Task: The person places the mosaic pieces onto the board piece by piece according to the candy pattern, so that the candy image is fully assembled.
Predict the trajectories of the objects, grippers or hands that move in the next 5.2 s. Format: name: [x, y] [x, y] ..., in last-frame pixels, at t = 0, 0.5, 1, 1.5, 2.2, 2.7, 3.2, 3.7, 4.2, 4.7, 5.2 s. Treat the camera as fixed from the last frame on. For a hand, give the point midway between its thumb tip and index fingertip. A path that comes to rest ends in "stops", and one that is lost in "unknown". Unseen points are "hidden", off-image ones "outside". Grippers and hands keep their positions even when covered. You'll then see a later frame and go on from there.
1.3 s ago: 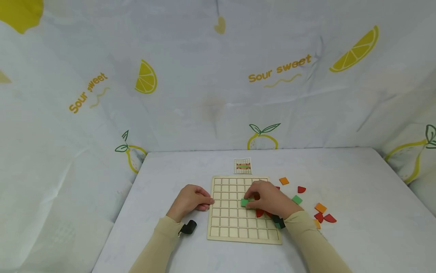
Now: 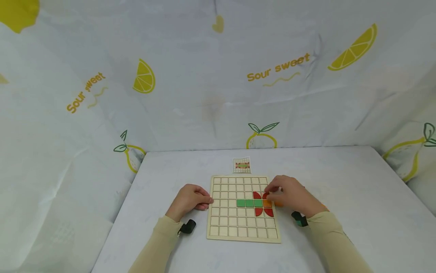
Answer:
green square tile: [296, 198] [296, 198] [296, 198] [298, 197] [292, 194] [251, 194] [234, 201] stops
right hand: [271, 196] [303, 201] [304, 201] [305, 200] [298, 198] [256, 196] [240, 204] [239, 205] [239, 205] [255, 199] [300, 207]

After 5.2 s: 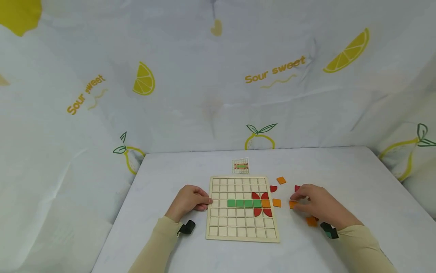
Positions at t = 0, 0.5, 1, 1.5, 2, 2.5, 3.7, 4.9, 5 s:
orange square tile: [294, 205] [294, 205] [278, 196] [255, 193] [249, 193] stops
right hand: [298, 206] [301, 207] [286, 199] [261, 194] [254, 196] [253, 197] [322, 205] stops

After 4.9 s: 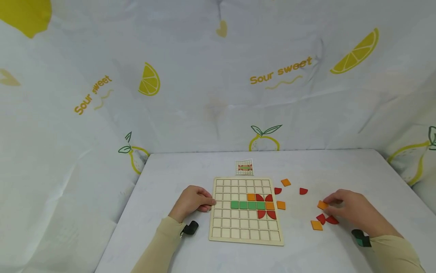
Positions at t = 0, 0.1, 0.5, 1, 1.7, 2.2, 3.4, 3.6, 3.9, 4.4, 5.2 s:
orange square tile: [322, 206] [320, 204] [289, 194] [253, 192] [243, 196] stops
orange square tile: [285, 182] [285, 182] [285, 182] [285, 182] [285, 182] [285, 182] [286, 182] [286, 182] [286, 185] [277, 196] [255, 212]
right hand: [330, 208] [327, 206] [297, 197] [259, 194] [249, 199] [248, 198] [294, 183] [293, 183] [294, 187] [283, 198] [261, 216]

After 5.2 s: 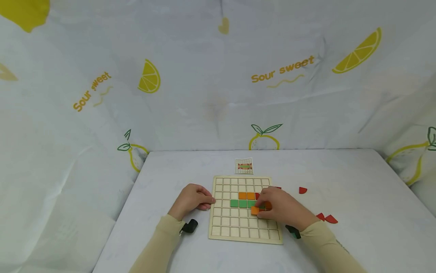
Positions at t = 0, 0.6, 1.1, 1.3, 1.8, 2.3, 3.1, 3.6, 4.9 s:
orange square tile: [316, 224] [316, 224] [316, 224] [316, 224] [316, 224] [315, 224] [270, 204] [248, 206] [243, 212]
right hand: [261, 215] [259, 216] [267, 212] [284, 211] [319, 224] [322, 228] [276, 208] [255, 211] [250, 215]

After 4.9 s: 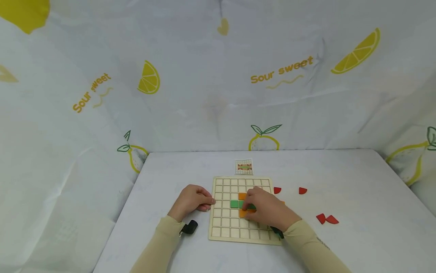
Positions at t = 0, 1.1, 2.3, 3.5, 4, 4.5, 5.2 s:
red quarter-circle tile: [302, 190] [302, 190] [302, 190] [302, 190] [300, 190] [292, 188] [291, 189]
right hand: [250, 216] [251, 215] [272, 201] [318, 199] [310, 196] [297, 192] [297, 193]

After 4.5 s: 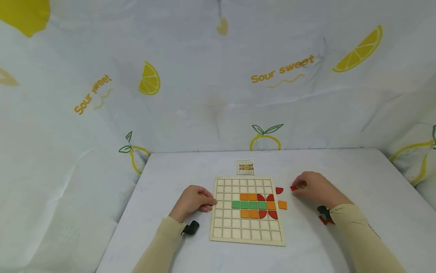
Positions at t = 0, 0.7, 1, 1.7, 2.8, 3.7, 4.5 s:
red quarter-circle tile: [294, 188] [293, 189] [275, 186] [236, 193] [236, 196] stops
right hand: [299, 192] [299, 193] [280, 190] [242, 196] [242, 199] [280, 203] [340, 221]

